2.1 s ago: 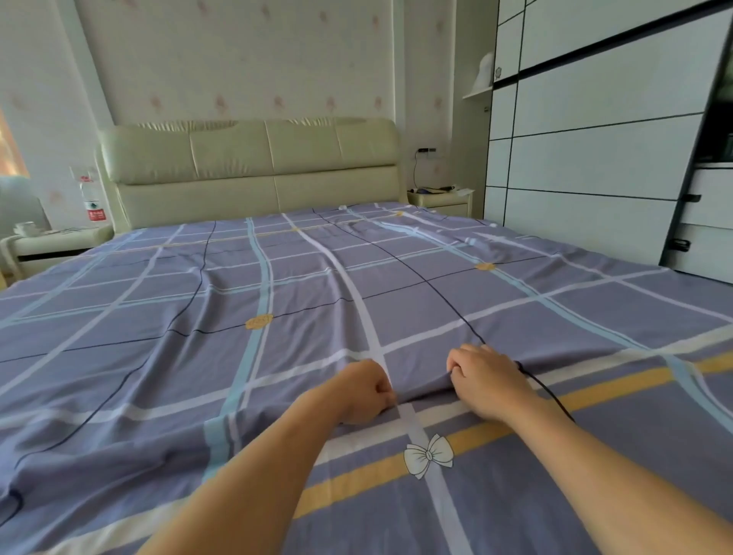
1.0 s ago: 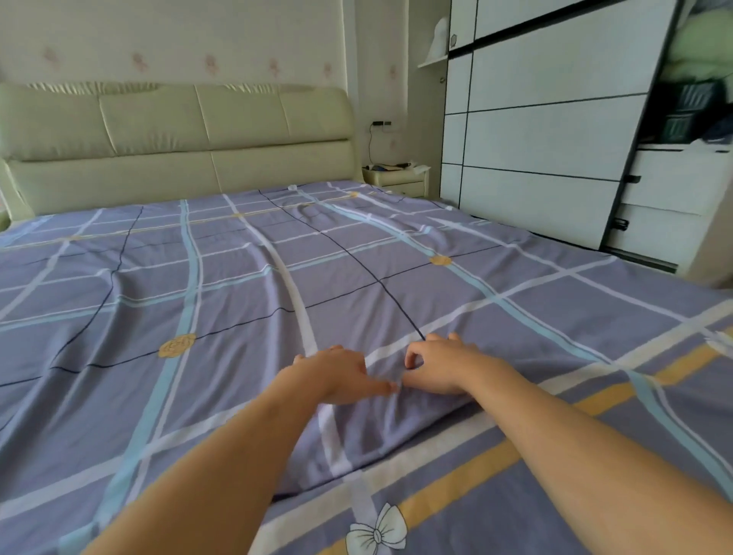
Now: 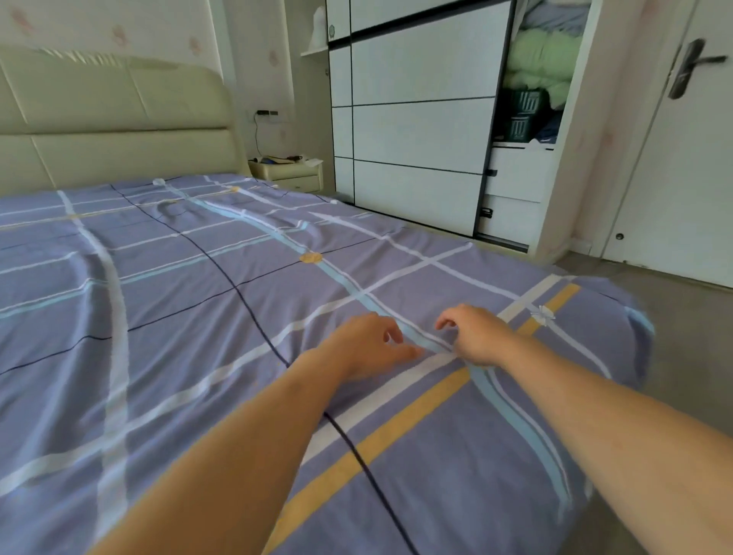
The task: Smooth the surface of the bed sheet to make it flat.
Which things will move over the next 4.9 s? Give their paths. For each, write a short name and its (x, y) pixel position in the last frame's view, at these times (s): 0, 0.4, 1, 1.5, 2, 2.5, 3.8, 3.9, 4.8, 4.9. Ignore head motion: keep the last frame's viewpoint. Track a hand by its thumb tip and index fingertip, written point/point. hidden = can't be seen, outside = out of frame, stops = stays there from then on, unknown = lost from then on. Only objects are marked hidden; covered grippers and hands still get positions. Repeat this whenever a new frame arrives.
purple plaid bed sheet: (218, 309) (238, 298) (256, 295) (228, 303) (203, 307) (159, 319) outside outside outside outside
left hand: (420, 348)/(401, 340) (433, 338)/(423, 343) (461, 363)/(453, 366) (324, 370)/(301, 360) (292, 365)/(279, 392) (92, 428)/(111, 403) outside outside outside outside
right hand: (456, 338)/(437, 328) (466, 316)/(469, 322) (489, 329)/(485, 338) (368, 354)/(365, 346) (357, 348)/(358, 357) (252, 372)/(245, 370) (65, 397)/(58, 415) (58, 392)/(52, 412) (53, 450)/(62, 457) (55, 451)/(60, 461)

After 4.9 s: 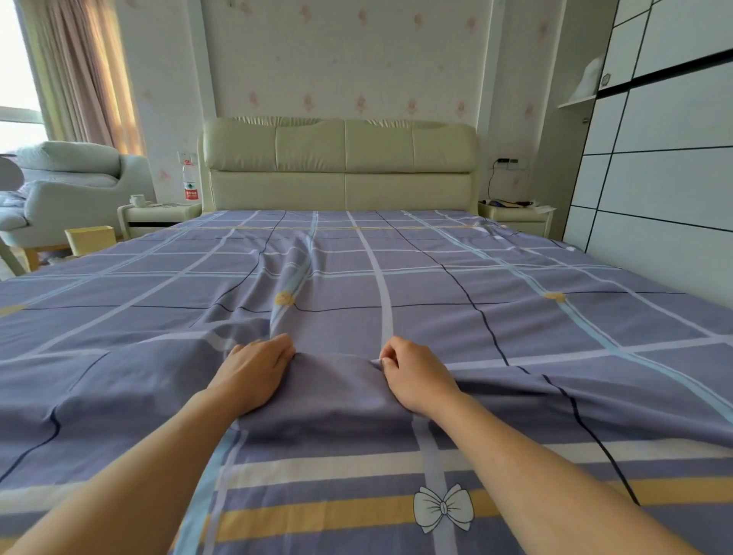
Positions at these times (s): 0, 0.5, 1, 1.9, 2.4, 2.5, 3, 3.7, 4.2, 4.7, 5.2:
purple plaid bed sheet: (355, 309) (349, 311) (291, 307) (181, 300) (178, 302) (171, 306) (169, 297) (110, 298) (64, 303) outside outside
left hand: (289, 342)/(278, 361) (310, 390)/(285, 385) (135, 355)/(152, 333) (37, 327)/(43, 331) (28, 384)/(24, 394) (32, 379)/(20, 397) (20, 383)/outside outside outside outside outside
right hand: (385, 353)/(383, 361) (352, 377)/(360, 380) (223, 356)/(227, 350) (136, 311)/(135, 318) (77, 371)/(101, 389) (83, 363)/(95, 388) (62, 378)/(74, 373) outside outside outside outside

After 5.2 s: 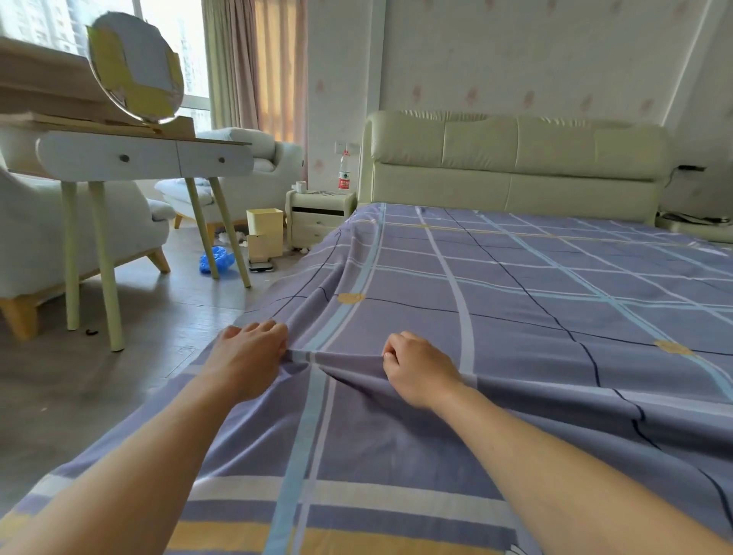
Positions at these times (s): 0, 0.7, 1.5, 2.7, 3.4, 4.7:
purple plaid bed sheet: (515, 326) (455, 323) (410, 335) (514, 350) (637, 395) outside
left hand: (286, 341)/(284, 344) (180, 401)/(189, 408) (68, 381)/(91, 359) (296, 371)/(304, 351) (539, 472)/(541, 489) outside
right hand: (388, 349)/(388, 358) (253, 365)/(266, 347) (194, 368)/(202, 372) (356, 380)/(352, 377) (604, 477)/(613, 484) outside

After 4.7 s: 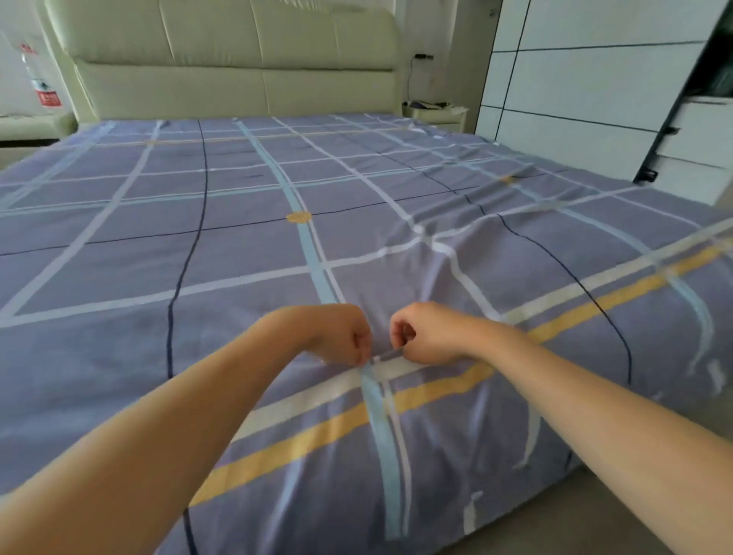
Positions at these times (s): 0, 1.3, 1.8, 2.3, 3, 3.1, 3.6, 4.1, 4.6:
purple plaid bed sheet: (309, 246) (419, 230) (457, 224) (473, 226) (496, 209) (502, 203) (486, 184) (528, 59) (592, 117)
left hand: (357, 356)/(359, 362) (548, 297)/(544, 286) (609, 299)/(598, 306) (644, 322)/(644, 288) (663, 341)/(674, 292) (659, 346)/(671, 296) (647, 250)/(640, 236) (690, 125)/(668, 147) (726, 178)/(725, 186)
right hand: (407, 344)/(396, 351) (607, 302)/(589, 277) (641, 296)/(634, 295) (689, 306)/(672, 296) (722, 288)/(720, 311) (727, 282)/(728, 295) (694, 265)/(696, 269) outside outside

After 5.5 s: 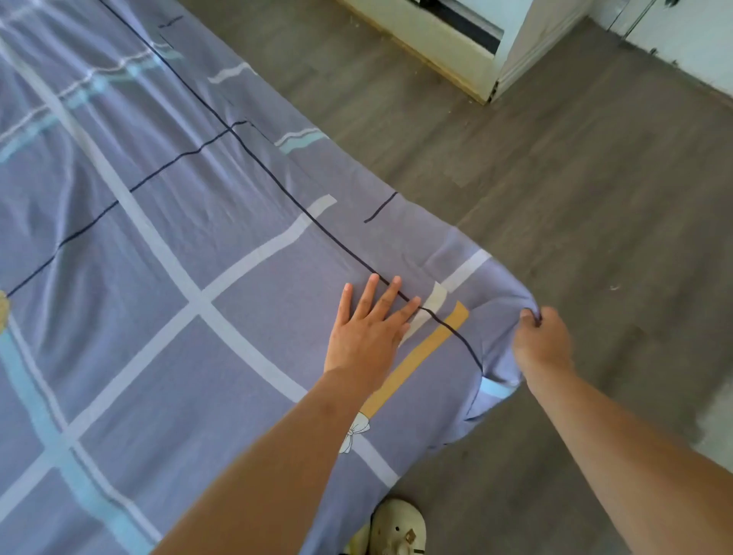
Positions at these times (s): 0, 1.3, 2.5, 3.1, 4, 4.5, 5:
purple plaid bed sheet: (172, 275) outside outside outside outside (26, 187) (27, 168)
left hand: (400, 325)/(419, 287) (273, 356)/(224, 305) (75, 46)/(88, 65) outside (270, 169)/(250, 188) (270, 172)/(274, 173) (275, 124)/(242, 128)
right hand: (530, 310)/(526, 323) (312, 320)/(310, 273) (142, 21)/(164, 44) outside (236, 111)/(208, 115) (228, 101)/(237, 113) (191, 57)/(180, 72)

